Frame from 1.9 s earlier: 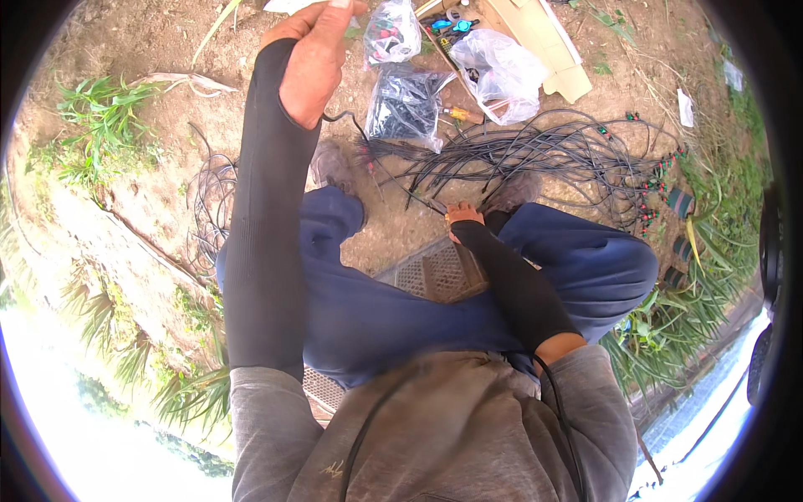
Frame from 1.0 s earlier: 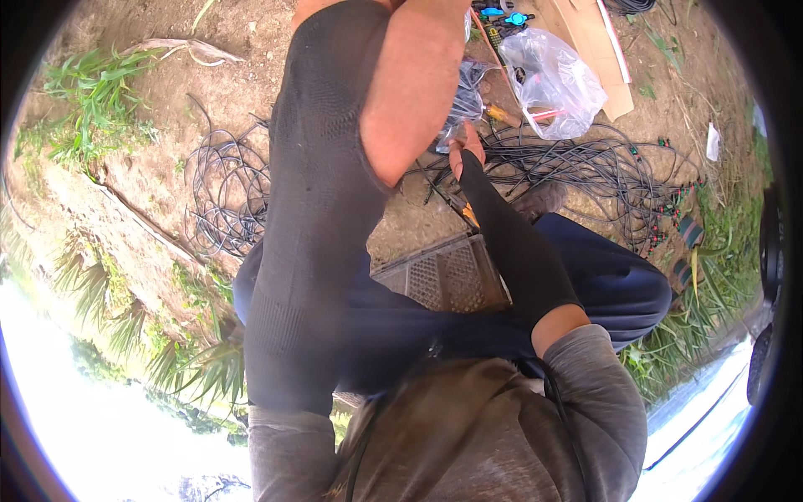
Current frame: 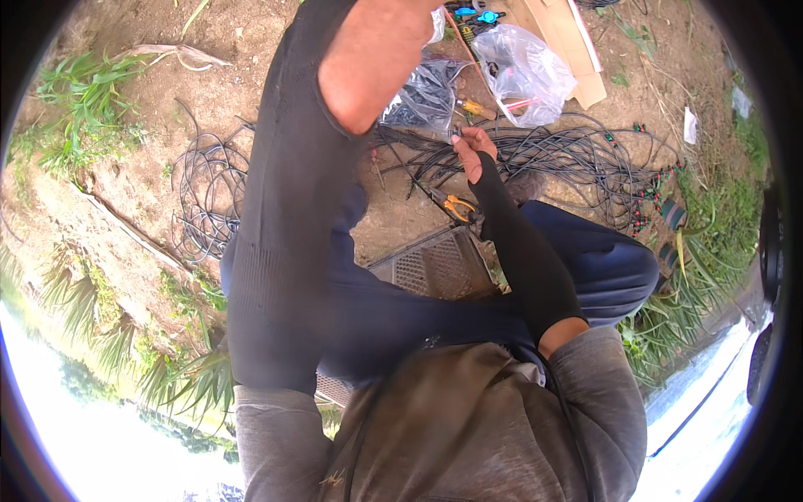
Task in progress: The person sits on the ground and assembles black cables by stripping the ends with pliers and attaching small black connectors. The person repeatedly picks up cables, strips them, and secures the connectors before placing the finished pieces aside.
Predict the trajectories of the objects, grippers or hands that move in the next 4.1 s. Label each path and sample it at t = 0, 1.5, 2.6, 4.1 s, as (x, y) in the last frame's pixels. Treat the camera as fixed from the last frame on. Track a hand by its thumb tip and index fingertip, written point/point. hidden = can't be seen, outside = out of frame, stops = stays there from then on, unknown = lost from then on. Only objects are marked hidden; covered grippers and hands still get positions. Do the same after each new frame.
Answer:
black cable: (391, 148) (508, 307) (486, 319) (457, 319)
small black T-shaped connector: (457, 131) (543, 352) (507, 366) (485, 362)
left hand: outside/(465, 9) (501, 348)/(513, 329) (488, 361)/(496, 354) (474, 362)/(472, 357)
right hand: (455, 139)/(459, 132) (547, 355)/(548, 342) (515, 364)/(518, 363) (500, 359)/(500, 366)

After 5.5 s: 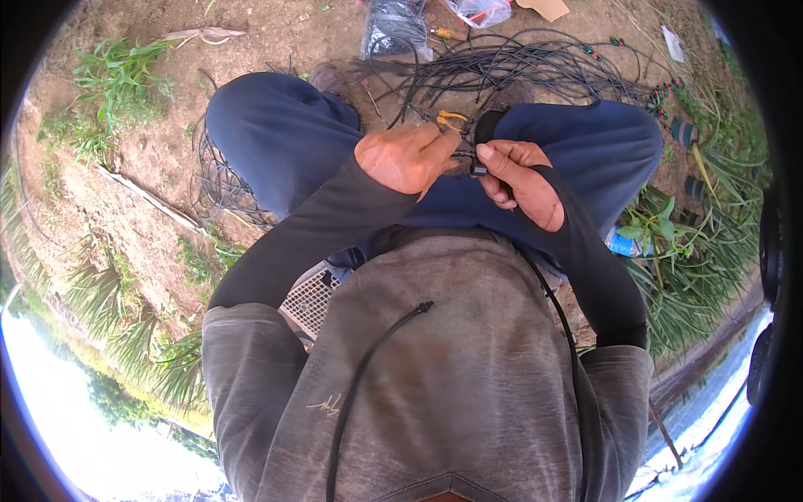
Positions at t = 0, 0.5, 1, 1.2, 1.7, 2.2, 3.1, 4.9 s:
black cable: (406, 100) (403, 123) (397, 126) (404, 133) (411, 128) (406, 137) (388, 153) (389, 148)
small black T-shaped connector: (476, 166) (471, 198) (471, 197) (475, 197) (477, 182) (479, 194) (469, 208) (477, 205)
left hand: (451, 168)/(445, 153) (442, 199)/(454, 181) (457, 191)/(453, 193) (459, 192)/(451, 209) (458, 179)/(458, 190) (454, 197)/(453, 208) (448, 222)/(436, 219) (457, 215)/(452, 233)
right hand: (481, 147)/(487, 180) (477, 181)/(478, 211) (470, 195)/(473, 191) (476, 201)/(484, 193) (483, 168)/(480, 186) (481, 200)/(489, 189) (469, 221)/(488, 224) (487, 218)/(496, 198)

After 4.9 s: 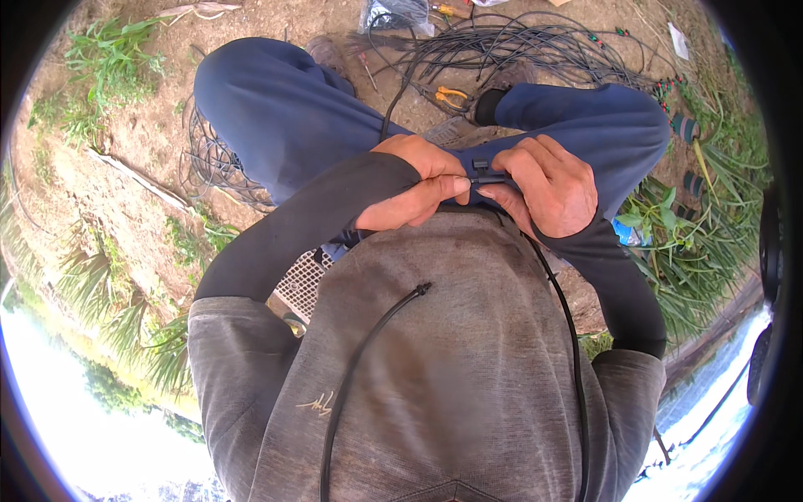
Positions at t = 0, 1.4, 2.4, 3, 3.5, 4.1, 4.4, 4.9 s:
black cable: (390, 110) (384, 141) (386, 125) (425, 8) (450, 21) (452, 71) (440, 108) (417, 131)
small black T-shaped connector: (484, 174) (471, 237) (479, 212) (631, 49) (631, 66) (538, 155) (513, 182) (479, 244)
left hand: (462, 184)/(456, 205) (452, 249)/(441, 239) (462, 221)/(462, 205) (616, 45)/(615, 71) (618, 63)/(611, 62) (528, 145)/(513, 166) (500, 184)/(494, 198) (469, 253)/(454, 260)
right hand: (494, 190)/(505, 167) (478, 248)/(499, 244) (478, 214)/(496, 231) (644, 77)/(628, 51) (630, 87)/(619, 65) (537, 163)/(534, 158) (518, 184)/(520, 179) (482, 248)/(492, 238)

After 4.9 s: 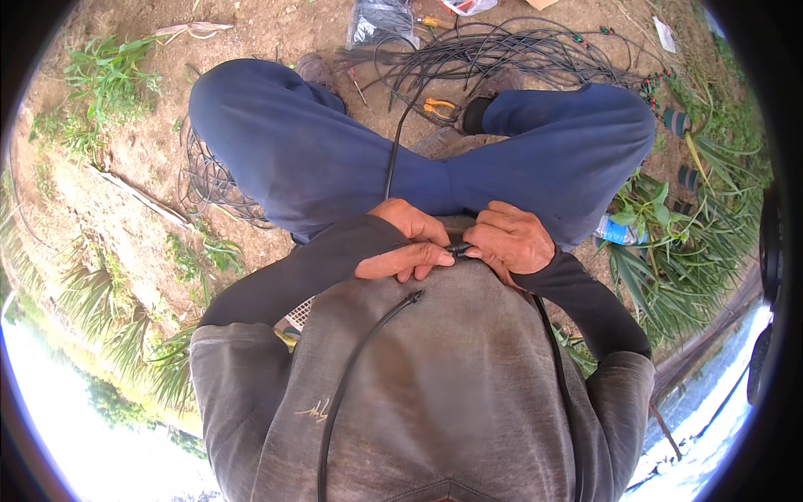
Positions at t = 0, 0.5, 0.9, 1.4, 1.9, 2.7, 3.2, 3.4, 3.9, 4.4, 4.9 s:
black cable: (397, 143) (397, 147) (394, 151) (393, 144) (392, 131) (455, 85) (606, 70) (577, 69) (526, 77) (541, 62) hidden
small black T-shaped connector: (462, 250) (456, 250) (451, 257) (443, 243) (429, 235) (476, 132) (714, 66) hidden (678, 115) hidden hidden
left hand: (452, 259)/(438, 266) (444, 261)/(424, 259) (439, 264)/(430, 261) (428, 250)/(424, 246) (419, 239)/(419, 234) (461, 129)/(457, 152) (605, 113)/(603, 38) (472, 90)/(474, 77) (357, 87)/(350, 94) (457, 77)/(452, 55) (383, 14)/outside
right hand: (466, 254)/(475, 243) (468, 255)/(482, 246) (461, 265)/(474, 256) (455, 257)/(469, 247) (440, 244)/(448, 239) (475, 161)/(473, 114) (654, 80)/(634, 63) (732, 115)/(727, 99) (657, 109)/(652, 105) (642, 81)/(635, 77) (608, 78)/(611, 86)

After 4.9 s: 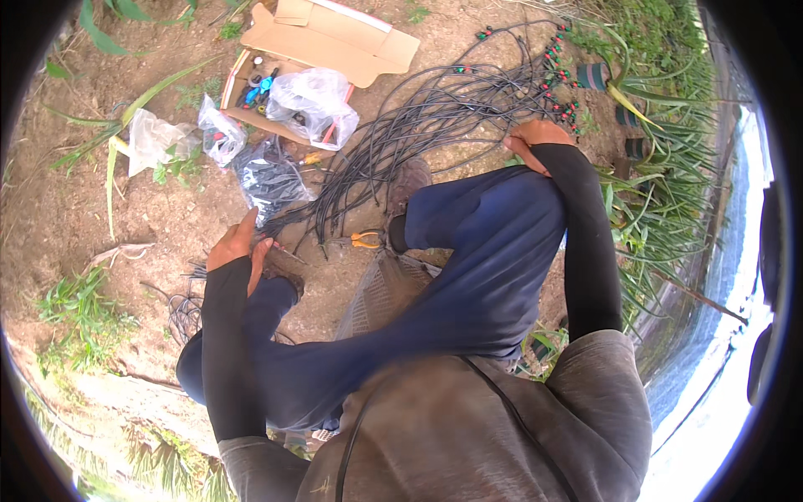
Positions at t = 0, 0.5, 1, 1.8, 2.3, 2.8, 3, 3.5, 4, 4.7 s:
black cable: hidden hidden hidden hidden hidden hidden hidden (248, 328) (220, 370) outside
left hand: (265, 242)/(254, 209) (191, 208)/(170, 181) (147, 207)/(136, 198) (181, 199)/(183, 194) (155, 184)/(163, 177) (162, 297)/(167, 293) (232, 327)/(231, 328) (251, 322)/(245, 332) (220, 379)/(219, 371) outside
right hand: (507, 144)/(513, 144) (401, 240)/(402, 232) (317, 189)/(318, 183) (340, 104)/(337, 96) (340, 92)/(340, 86) (403, 217)/(402, 211) (406, 227)/(407, 220) (407, 236)/(407, 231) (396, 234)/(394, 230) (313, 353)/(296, 342)

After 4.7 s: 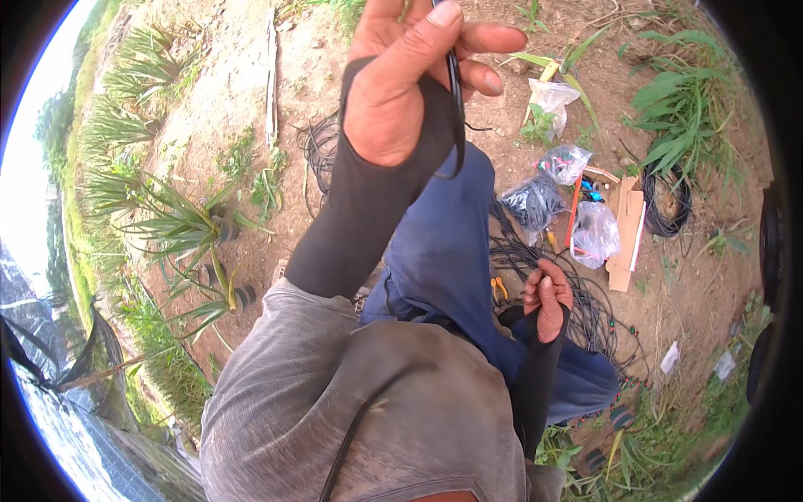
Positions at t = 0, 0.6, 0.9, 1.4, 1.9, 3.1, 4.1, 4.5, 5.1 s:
black cable: (459, 138) (483, 237) (453, 280) (569, 208) (544, 255) (529, 257) (519, 268) (526, 231) (576, 208)
small black connector: hidden (597, 284) (589, 295) (575, 313) (560, 330) (542, 325) (516, 327) (583, 203) (590, 185)
left hand: (436, 8)/outside (458, 174)/(463, 131) (421, 186)/(405, 145) (573, 303)/(571, 305) (548, 322)/(549, 325) (533, 319)/(537, 320) (502, 321)/(522, 321) (577, 204)/(572, 198) (588, 186)/(584, 183)
right hand: (547, 278)/(542, 263) (607, 291)/(607, 287) (588, 309)/(581, 303) (531, 318)/(534, 313) (559, 337)/(565, 332) (544, 335)/(547, 333) (522, 331)/(519, 332) (519, 298)/(517, 298) (482, 289)/(483, 291)

